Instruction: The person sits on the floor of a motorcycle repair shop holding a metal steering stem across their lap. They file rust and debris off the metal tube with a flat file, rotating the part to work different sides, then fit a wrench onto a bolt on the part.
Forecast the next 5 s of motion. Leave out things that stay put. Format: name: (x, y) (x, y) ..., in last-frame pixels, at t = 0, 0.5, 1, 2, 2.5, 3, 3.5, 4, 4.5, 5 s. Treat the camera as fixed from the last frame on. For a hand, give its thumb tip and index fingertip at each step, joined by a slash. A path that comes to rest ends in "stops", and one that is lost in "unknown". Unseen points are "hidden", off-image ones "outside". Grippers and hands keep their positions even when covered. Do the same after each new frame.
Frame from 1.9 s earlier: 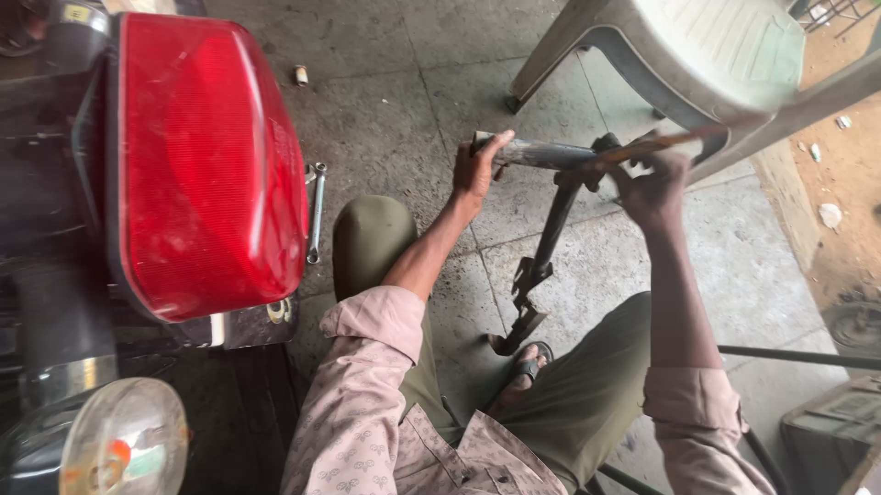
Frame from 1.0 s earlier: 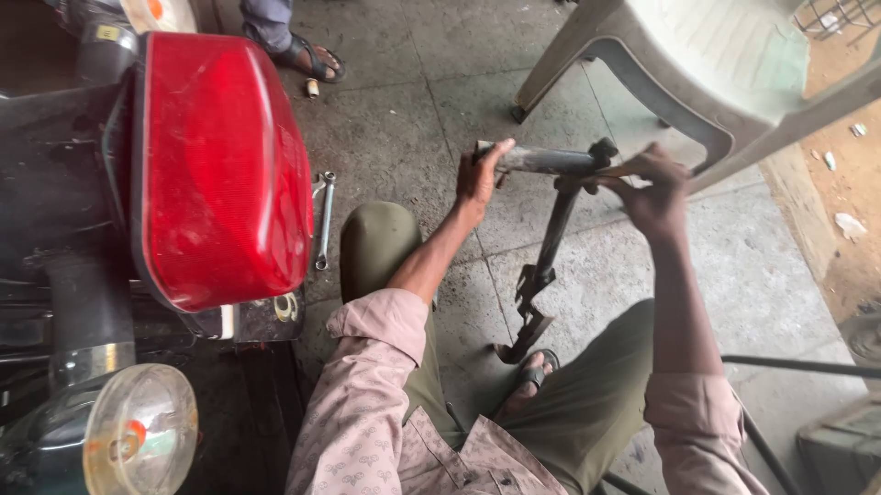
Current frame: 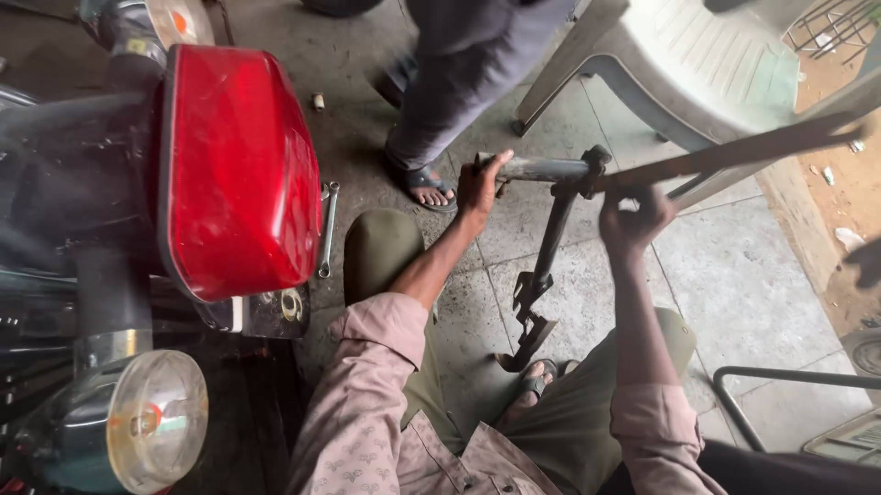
long flat orange-red blade (file): (716, 155) (676, 155) (717, 191) (687, 186) (677, 201) (690, 227) (686, 243) (656, 232) (693, 213) (648, 211)
left hand: (510, 153)/(510, 171) (509, 153)/(513, 154) (508, 162)/(510, 174) (514, 165)/(516, 181) (515, 166)/(513, 184) (516, 167)/(514, 185) (513, 165)/(512, 183) (511, 164)/(512, 181) (514, 168)/(518, 185) (514, 166)/(519, 182)
right hand: (613, 177)/(619, 179) (602, 191)/(607, 190) (612, 190)/(619, 192) (600, 199)/(608, 202) (596, 204)/(600, 210) (598, 211)/(602, 215) (592, 207)/(595, 211) (574, 214)/(579, 215) (613, 195)/(614, 196) (584, 223)/(572, 222)

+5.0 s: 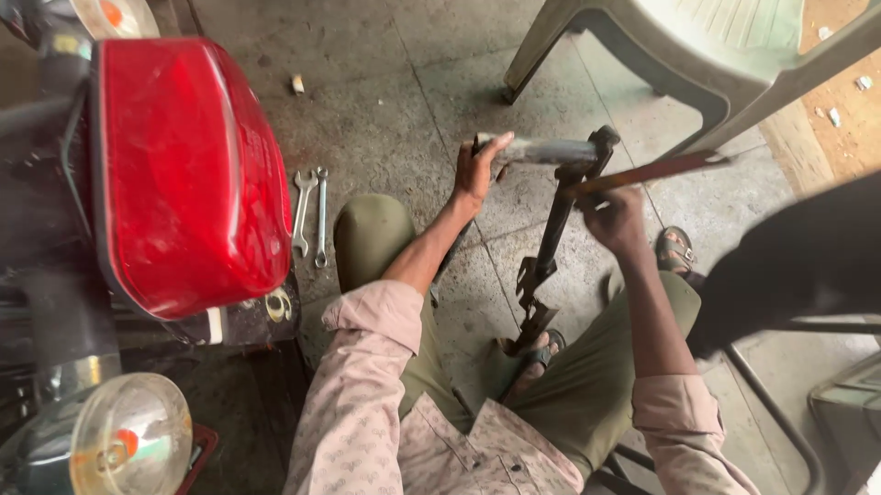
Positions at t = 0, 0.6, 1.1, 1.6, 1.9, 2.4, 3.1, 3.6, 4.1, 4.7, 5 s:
dark tubular metal motorcycle stand (steering stem part): (560, 151) (569, 153) (573, 152) (583, 156) (580, 151) (580, 150) (544, 159) (545, 170) (553, 172) (541, 150) (548, 140)
long flat orange-red blade (file): (650, 172) (582, 218) (633, 214) (624, 205) (668, 210) (708, 258) (642, 288) (615, 246) (616, 232) (734, 203) (713, 197)
left hand: (505, 136)/(511, 153) (520, 134)/(522, 151) (516, 133)/(520, 149) (533, 135)/(531, 156) (529, 135)/(531, 151) (521, 133)/(524, 147) (484, 135)/(488, 147) (495, 147)/(495, 153) (518, 140)/(515, 145) (478, 112)/(470, 116) (487, 104)/(482, 120)
right hand: (583, 190)/(570, 190) (550, 234)/(545, 230) (571, 215)/(571, 215) (574, 216)/(573, 215) (580, 214)/(581, 219) (597, 228)/(601, 236) (608, 230)/(585, 238) (577, 199)/(555, 209) (580, 190)/(571, 189) (631, 195)/(636, 189) (660, 185)/(653, 181)

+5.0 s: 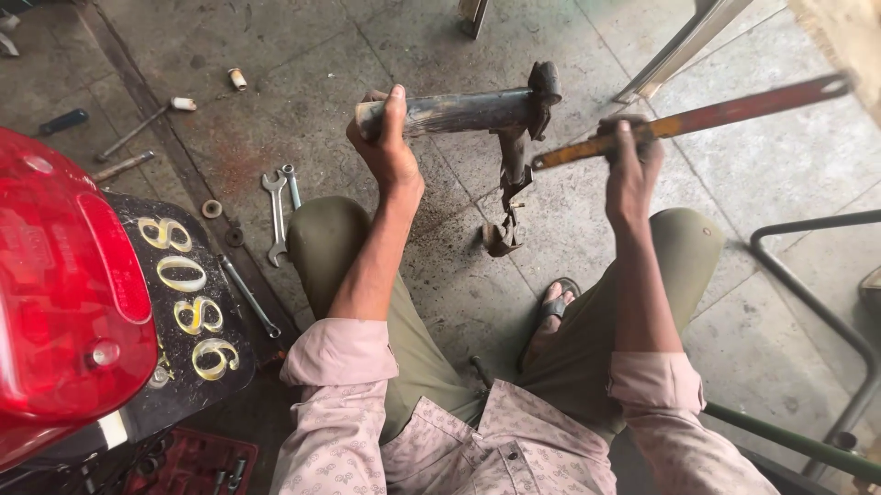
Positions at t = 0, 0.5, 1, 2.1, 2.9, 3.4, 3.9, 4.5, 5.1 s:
dark tubular metal motorcycle stand (steering stem part): (475, 111) (480, 116) (480, 113) (481, 120) (481, 134) (474, 163) (453, 220) (452, 229) (437, 215)
long flat orange-red blade (file): (684, 122) (735, 34) outside outside outside (605, 68) (647, 177) (639, 332) (607, 271)
left hand: (393, 91)/(396, 109) (404, 93)/(404, 121) (408, 93)/(408, 125) (414, 90)/(414, 122) (420, 94)/(421, 122) (408, 100)/(411, 115) (420, 130)/(438, 131) (442, 133)/(459, 144) (409, 118)/(434, 128)
right hand: (620, 123)/(613, 120) (703, 34)/(743, 17) outside (529, 37)/(523, 38) (549, 56)/(550, 54) (544, 142)/(545, 129) (616, 193)/(636, 186) (573, 310)/(579, 299) (522, 256)/(527, 251)

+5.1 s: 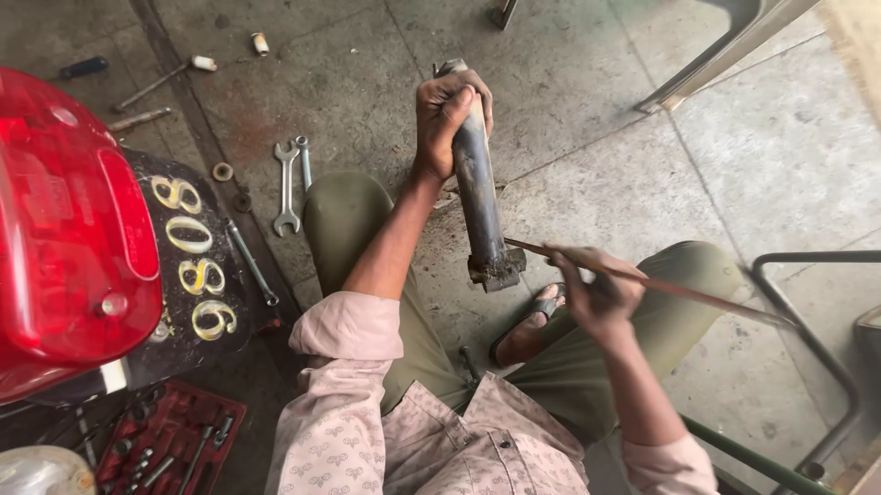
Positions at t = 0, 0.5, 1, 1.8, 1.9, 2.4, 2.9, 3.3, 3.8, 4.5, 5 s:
dark tubular metal motorcycle stand (steering stem part): (478, 201) (464, 193) (475, 173) (523, 87) (521, 85) (526, 71) (520, 83) (528, 82) (537, 82) (536, 83) (546, 78)
long flat orange-red blade (file): (644, 281) (679, 283) (705, 172) (731, 56) (738, 66) (707, 50) (690, 46) (696, 45) (701, 59) (713, 50) (662, 42)
left hand: (468, 98)/(489, 112) (423, 82)/(453, 98) (449, 64)/(467, 84) outside outside outside outside outside outside/(507, 8) outside/(513, 0) outside/(515, 12)
right hand: (558, 254)/(563, 250) (598, 237)/(601, 241) (663, 182)/(672, 181) (687, 58)/(682, 67) (727, 54)/(714, 64) (663, 74)/(657, 75) (660, 52)/(660, 57) (670, 53)/(663, 51) (682, 54)/(674, 64) (699, 54)/(693, 47) (642, 54)/(644, 50)

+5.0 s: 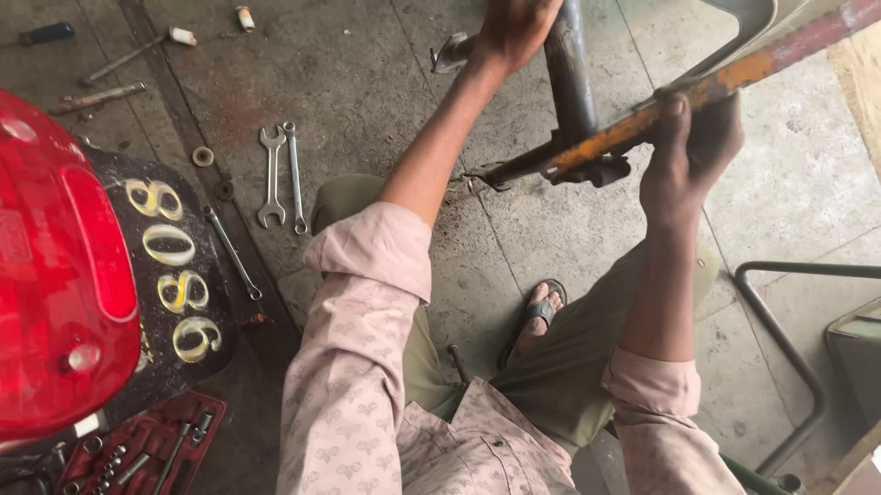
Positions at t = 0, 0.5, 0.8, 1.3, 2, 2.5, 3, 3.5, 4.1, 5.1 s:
dark tubular metal motorcycle stand (steering stem part): (571, 89) (578, 96) (572, 90) (586, 80) (597, 61) (592, 57) (601, 47) (609, 48) (600, 63) (603, 62)
long flat orange-red blade (file): (723, 81) (751, 80) (714, 57) (720, 80) (652, 175) (710, 210) (688, 177) (616, 196) (645, 206) (658, 162)
left hand: outside/(544, 13) outside/(545, 16) outside/(556, 5) outside/(558, 1) outside/(547, 2) outside outside outside/(547, 5) outside outside
right hand: (700, 93)/(699, 85) (778, 70)/(788, 48) (730, 58)/(724, 53) (678, 92)/(674, 98) (613, 119)/(599, 125) (629, 132)/(622, 136) (624, 129)/(615, 127) (590, 135)/(587, 126) (596, 152)/(594, 149) (591, 174)/(593, 163)

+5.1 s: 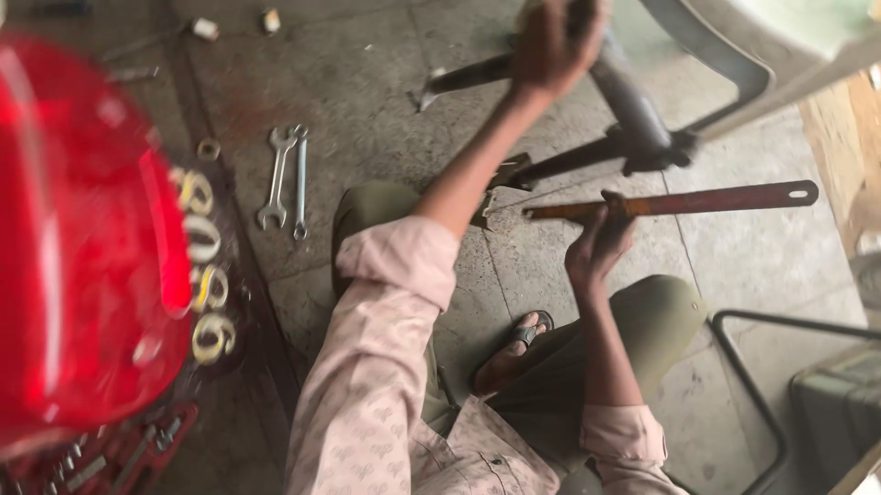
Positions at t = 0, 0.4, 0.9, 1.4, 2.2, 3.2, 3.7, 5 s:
dark tubular metal motorcycle stand (steering stem part): (629, 104) (621, 102) (603, 133) (599, 131) (603, 124) (632, 131) (632, 120) (633, 130)
long flat orange-red blade (file): (668, 205) (675, 226) (850, 117) (799, 101) (760, 94) (856, 94) (822, 94) (774, 81)
left hand: (602, 3)/(588, 35) outside/(570, 30) (606, 15)/(581, 44) (601, 13)/(574, 46) (586, 14)/(572, 40) (588, 49)/(577, 65) (596, 44)/(580, 61) (602, 51)/(584, 66)
right hand: (603, 207)/(606, 198) (657, 222)/(684, 212) (764, 137)/(826, 109) (765, 107)/(784, 87) (739, 95)/(766, 67) (796, 104)/(840, 74) (766, 99)/(801, 77) (729, 108)/(753, 90)

